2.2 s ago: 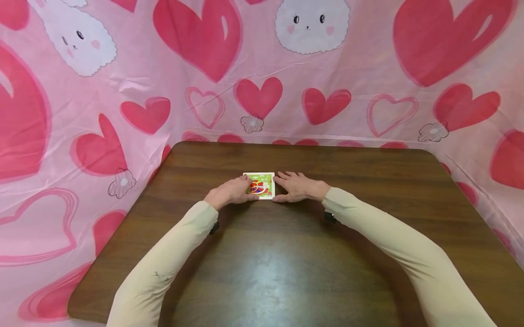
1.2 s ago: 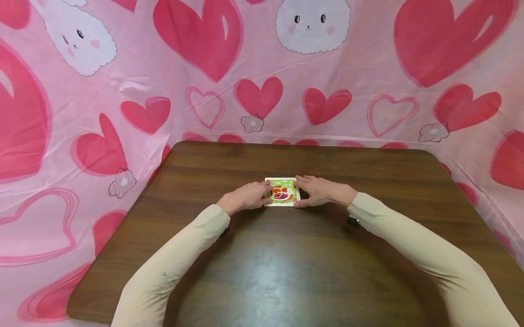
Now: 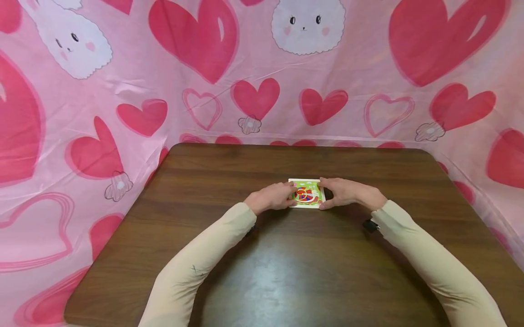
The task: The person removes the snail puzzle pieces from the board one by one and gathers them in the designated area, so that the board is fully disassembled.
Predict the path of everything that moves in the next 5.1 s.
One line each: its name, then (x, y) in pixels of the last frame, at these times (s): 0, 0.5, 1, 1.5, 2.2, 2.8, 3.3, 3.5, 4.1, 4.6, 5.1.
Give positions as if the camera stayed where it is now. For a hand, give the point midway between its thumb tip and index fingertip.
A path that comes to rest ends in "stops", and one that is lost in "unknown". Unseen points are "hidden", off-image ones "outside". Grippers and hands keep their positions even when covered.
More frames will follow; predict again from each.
left hand: (298, 200) (296, 198) (290, 195) (293, 189) (295, 190) (295, 189) (295, 185) (295, 183) (300, 186) (301, 182) (292, 175)

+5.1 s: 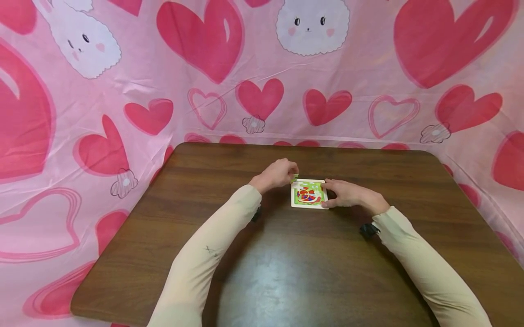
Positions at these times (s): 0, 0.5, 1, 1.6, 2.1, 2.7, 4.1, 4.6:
green and pink corner puzzle piece: (293, 179) (278, 178) (262, 178) (251, 180) stops
left hand: (295, 176) (279, 173) (263, 174) (251, 175) (249, 178) (253, 174) (303, 179) (308, 183)

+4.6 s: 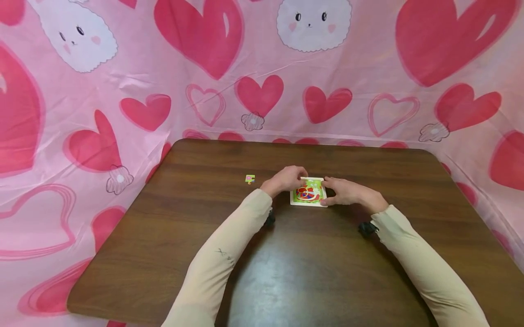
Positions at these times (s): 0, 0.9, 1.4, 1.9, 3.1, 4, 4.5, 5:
green edge puzzle piece: (309, 183) (309, 183) (309, 183) (309, 183) (304, 175) (276, 169) (267, 170) (263, 178)
left hand: (307, 181) (309, 185) (309, 185) (309, 184) (303, 173) (274, 165) (265, 168) (262, 176)

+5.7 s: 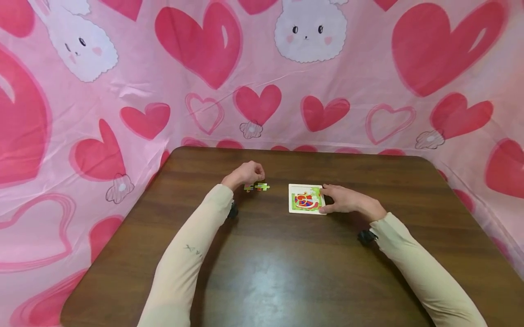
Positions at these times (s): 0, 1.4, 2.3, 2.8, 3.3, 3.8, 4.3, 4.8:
left hand: (264, 179) (297, 184) (314, 189) (316, 192) (316, 193) (315, 191) stops

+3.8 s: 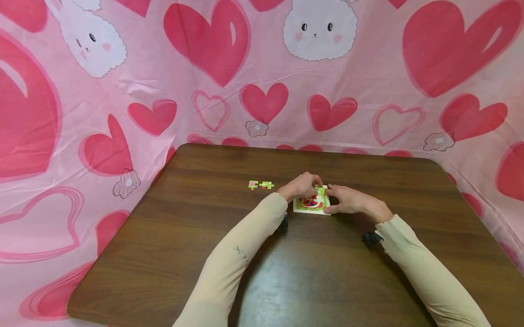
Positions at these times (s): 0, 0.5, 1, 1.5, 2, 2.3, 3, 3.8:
green corner puzzle piece: (321, 191) (321, 191) (321, 191) (322, 190) (322, 190) (321, 190) (321, 187) (298, 170)
left hand: (321, 191) (320, 189) (320, 189) (321, 190) (321, 193) (321, 193) (321, 192) (298, 175)

